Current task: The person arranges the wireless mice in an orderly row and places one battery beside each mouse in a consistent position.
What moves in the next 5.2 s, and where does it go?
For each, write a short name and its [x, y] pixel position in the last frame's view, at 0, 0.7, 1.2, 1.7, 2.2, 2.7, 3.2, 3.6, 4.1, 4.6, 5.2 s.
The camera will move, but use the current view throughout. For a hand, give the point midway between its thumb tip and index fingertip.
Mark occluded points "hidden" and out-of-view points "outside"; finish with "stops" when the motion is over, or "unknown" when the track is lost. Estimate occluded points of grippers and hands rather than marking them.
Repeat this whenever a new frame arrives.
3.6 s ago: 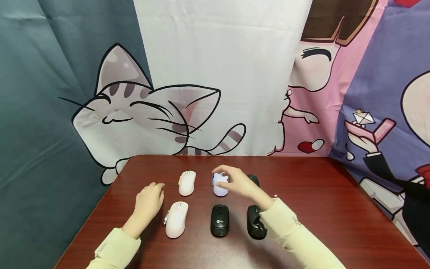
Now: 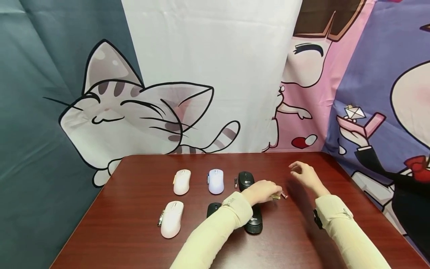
gold battery: [276, 197] [246, 184] [222, 186] [210, 190] [204, 197] [202, 204] [201, 211] [201, 211] [203, 212] [204, 213] [203, 216]
left hand: [275, 199] [249, 187] [224, 188] [211, 193] [204, 201] [204, 209] [202, 216] [202, 218] [204, 218] [205, 214] [204, 214]
right hand: [291, 171] [285, 176] [277, 173] [263, 172] [242, 179] [222, 201] [213, 218] stops

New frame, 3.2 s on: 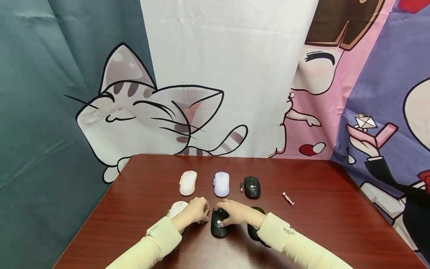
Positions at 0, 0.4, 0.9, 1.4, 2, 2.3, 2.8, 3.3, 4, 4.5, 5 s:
left hand: [208, 218] [207, 219] [209, 219] [210, 215] [209, 215] [210, 214] [209, 209] [218, 197] [259, 198] [273, 193] [280, 191]
right hand: [218, 220] [217, 222] [218, 222] [217, 222] [217, 221] [217, 221] [223, 215] [241, 197] [277, 182] [299, 181] [307, 180]

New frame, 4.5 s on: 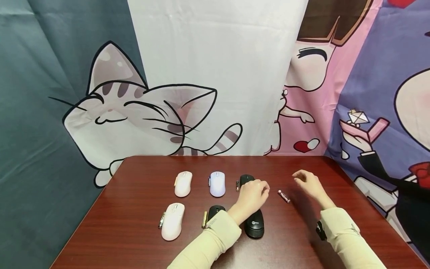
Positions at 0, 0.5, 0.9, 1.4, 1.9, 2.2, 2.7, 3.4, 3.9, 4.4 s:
pink and white battery: [284, 196] [284, 196] [284, 196] [287, 199] [285, 202] [281, 195] [273, 193] [253, 191] [242, 199] [241, 211]
left hand: [269, 191] [276, 190] [279, 185] [288, 201] [284, 203] [278, 198] [273, 196] [254, 195] [242, 203] [240, 216]
right hand: [295, 179] [303, 177] [310, 177] [306, 177] [306, 178] [304, 177] [292, 175] [271, 180] [256, 191] [249, 212]

